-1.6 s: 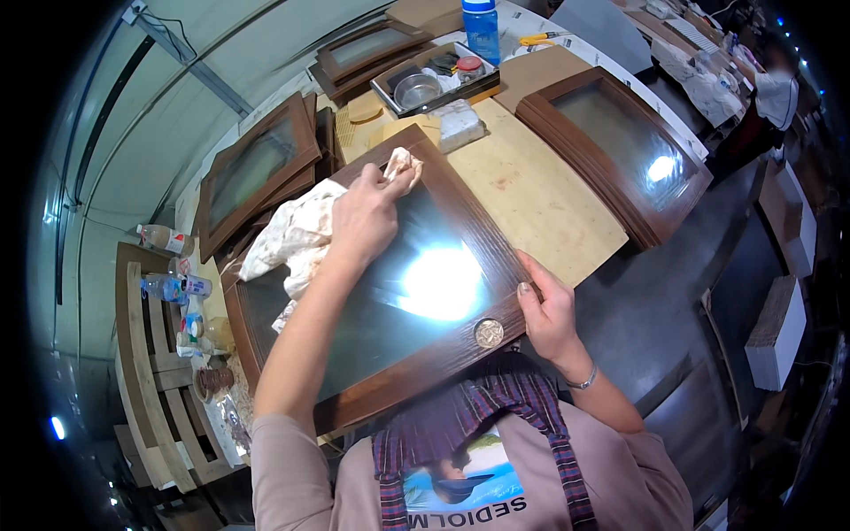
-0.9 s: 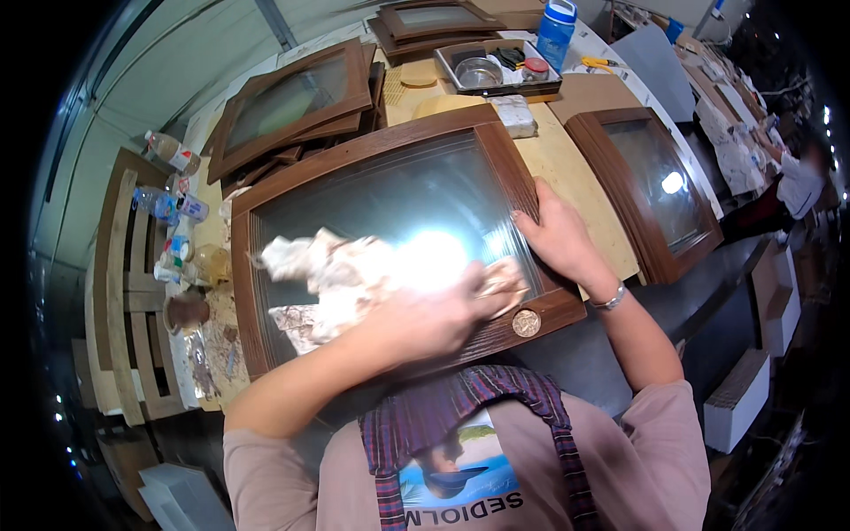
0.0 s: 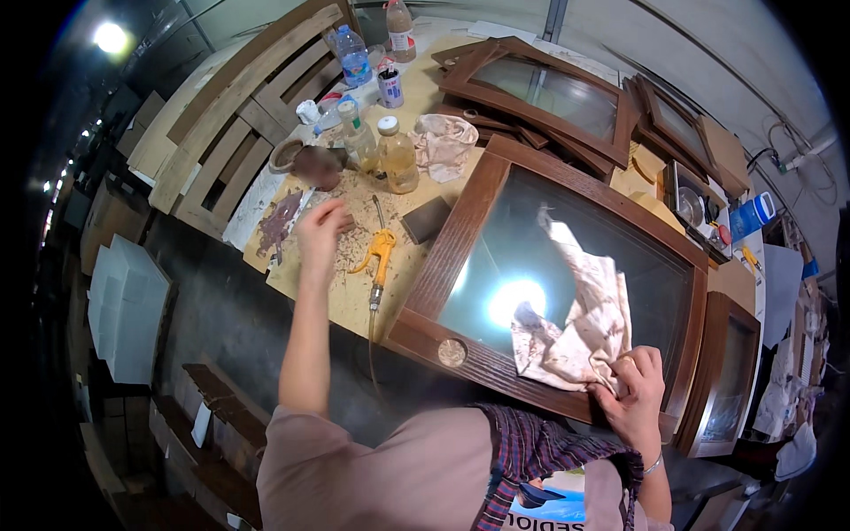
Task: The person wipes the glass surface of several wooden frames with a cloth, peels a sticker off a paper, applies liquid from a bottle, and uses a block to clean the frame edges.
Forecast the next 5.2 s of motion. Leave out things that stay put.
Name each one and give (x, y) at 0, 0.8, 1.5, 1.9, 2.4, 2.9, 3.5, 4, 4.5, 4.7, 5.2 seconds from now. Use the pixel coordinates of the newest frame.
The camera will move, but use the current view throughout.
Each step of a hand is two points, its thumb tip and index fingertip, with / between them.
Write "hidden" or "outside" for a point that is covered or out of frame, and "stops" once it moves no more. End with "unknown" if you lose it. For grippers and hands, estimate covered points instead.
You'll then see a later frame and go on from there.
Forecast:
stained white cloth: (578, 325) (677, 359) (650, 384) (651, 384) (711, 430) (713, 448) (710, 418) (694, 375) (698, 357) (684, 323) (685, 288)
wooden frame with glass pane: (564, 279) (551, 288) (549, 290) (550, 287) (558, 291) stops
small gray block: hidden (492, 128) (703, 281) (706, 292) (685, 354) (652, 419) (327, 238) (367, 265) stops
left hand: (345, 213)/(349, 202) (460, 144)/(462, 119) (676, 273)/(688, 257) (680, 287)/(692, 276) (674, 338)/(687, 325) (653, 420)/(669, 402) (324, 216)/(321, 211) (376, 186)/(381, 173) (686, 351)/(713, 330) (674, 320)/(692, 313) (668, 305)/(680, 296)
right hand: (597, 389)/(614, 368) (668, 402)/(678, 388) (644, 400)/(651, 389) (643, 404)/(650, 393) (696, 450)/(711, 436) (703, 460)/(715, 451) (708, 434)/(712, 426) (696, 396)/(700, 384) (660, 415)/(682, 403) (652, 416)/(662, 403) (652, 417)/(662, 403)

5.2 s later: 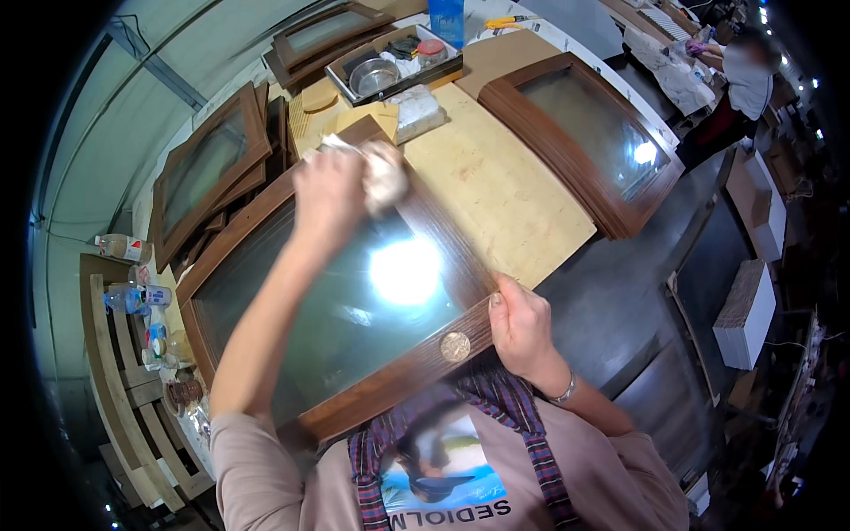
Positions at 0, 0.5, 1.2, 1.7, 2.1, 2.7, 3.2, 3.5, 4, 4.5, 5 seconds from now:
stained white cloth: (372, 173) (442, 236) (381, 157) (302, 166) (237, 238) (175, 336) (307, 364) (201, 433) (239, 429) stops
left hand: (381, 203)/(374, 186) (415, 245)/(414, 216) (358, 141)/(362, 120) (345, 198)/(355, 181) (169, 321)/(170, 311) (195, 344)/(187, 334) (304, 391)/(302, 376) (224, 445)/(216, 443) (259, 441)/(230, 430) (264, 443)/(235, 427) (256, 447)/(235, 426)
right hand: (494, 299)/(493, 272) (497, 294)/(495, 269) (498, 292)/(496, 270) (503, 289)/(500, 268) (493, 266)/(494, 246) (412, 196)/(445, 178) (417, 187)/(438, 174) (419, 185)/(434, 173) (419, 184)/(441, 176) stops

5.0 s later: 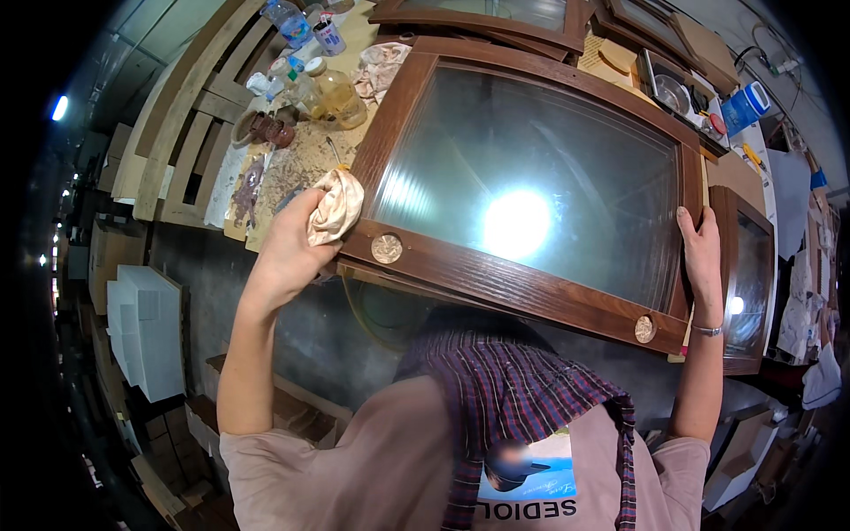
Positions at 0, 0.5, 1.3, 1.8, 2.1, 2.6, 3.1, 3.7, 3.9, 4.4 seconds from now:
stained white cloth: (335, 206) (571, 335) (677, 348) (646, 251) (638, 239) (609, 201) (611, 201) (617, 201) (656, 270) (356, 152)
wooden frame with glass pane: (529, 186) (534, 183) (528, 187) (541, 193) (544, 196) (548, 201) (548, 201) (550, 203) (540, 195) (565, 202)
left hand: (337, 242)/(336, 202) (535, 373)/(562, 370) (628, 354)/(666, 348) (635, 258)/(665, 256) (628, 267)/(647, 245) (601, 236)/(615, 207) (601, 236)/(617, 207) (603, 227)/(640, 202) (633, 313)/(677, 319) (336, 165)/(335, 139)
right hand: (682, 206)/(689, 215) (679, 207)/(687, 205) (663, 202)/(682, 212) (665, 205)/(682, 214) (671, 208)/(685, 214) (647, 317)/(650, 317) (651, 318)/(653, 316) (672, 241)/(686, 234) (664, 237)/(675, 235) (689, 234)/(691, 229)

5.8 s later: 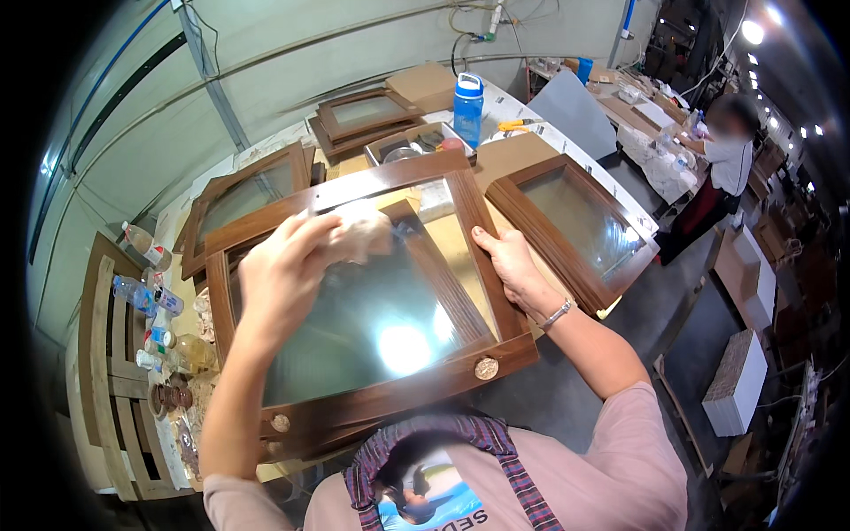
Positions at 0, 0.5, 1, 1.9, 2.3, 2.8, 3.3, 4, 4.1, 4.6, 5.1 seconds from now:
stained white cloth: (352, 232) (386, 225) (391, 225) (308, 362) (254, 353) (310, 334) (314, 377) (224, 495) (204, 478) (224, 423) (230, 420)
wooden frame with glass pane: (365, 299) (367, 318) (374, 315) (358, 311) (366, 322) (343, 317) stops
left hand: (319, 245)/(331, 218) (419, 253)/(428, 245) (410, 248)/(424, 248) (271, 357)/(288, 334) (211, 354)/(216, 324) (285, 362)/(286, 312) (271, 398)/(284, 400) (173, 510)/(165, 484) (173, 491)/(167, 468) (207, 428)/(207, 413) (209, 413)/(207, 397)
right hand: (475, 228)/(467, 237) (449, 262)/(456, 273) (451, 262)/(459, 275) (343, 361)/(341, 363) (452, 236)/(460, 219) (350, 304)/(345, 305) (335, 318)/(336, 310) (276, 414)/(283, 410) (241, 385)/(250, 383) (188, 352)/(190, 331) (209, 377)/(205, 370)

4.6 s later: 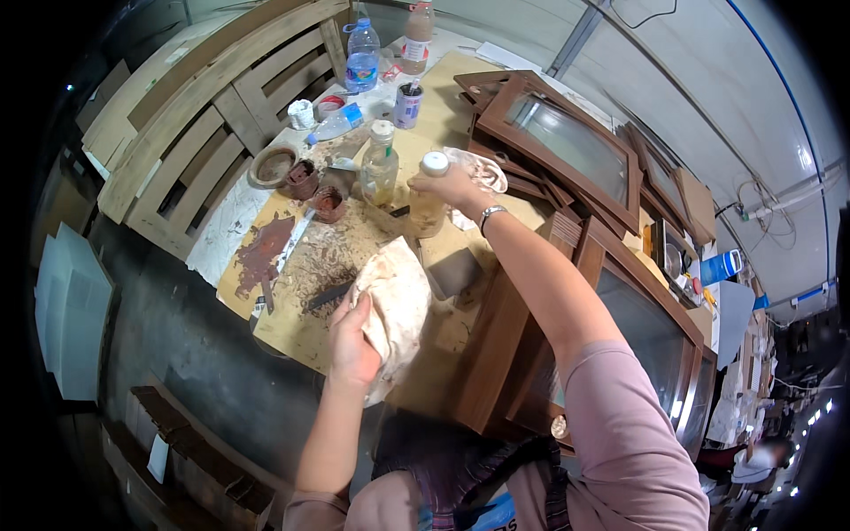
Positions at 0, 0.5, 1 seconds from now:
stained white cloth: (394, 308) (396, 305) (405, 293)
white-capped bottle of yellow liquid: (428, 199) (465, 193) (492, 189)
left hand: (364, 292)/(373, 271) (375, 273)/(382, 251) (382, 269)/(391, 249)
right hand: (405, 184)/(419, 165) (417, 241)/(421, 229) (442, 230)/(449, 226)

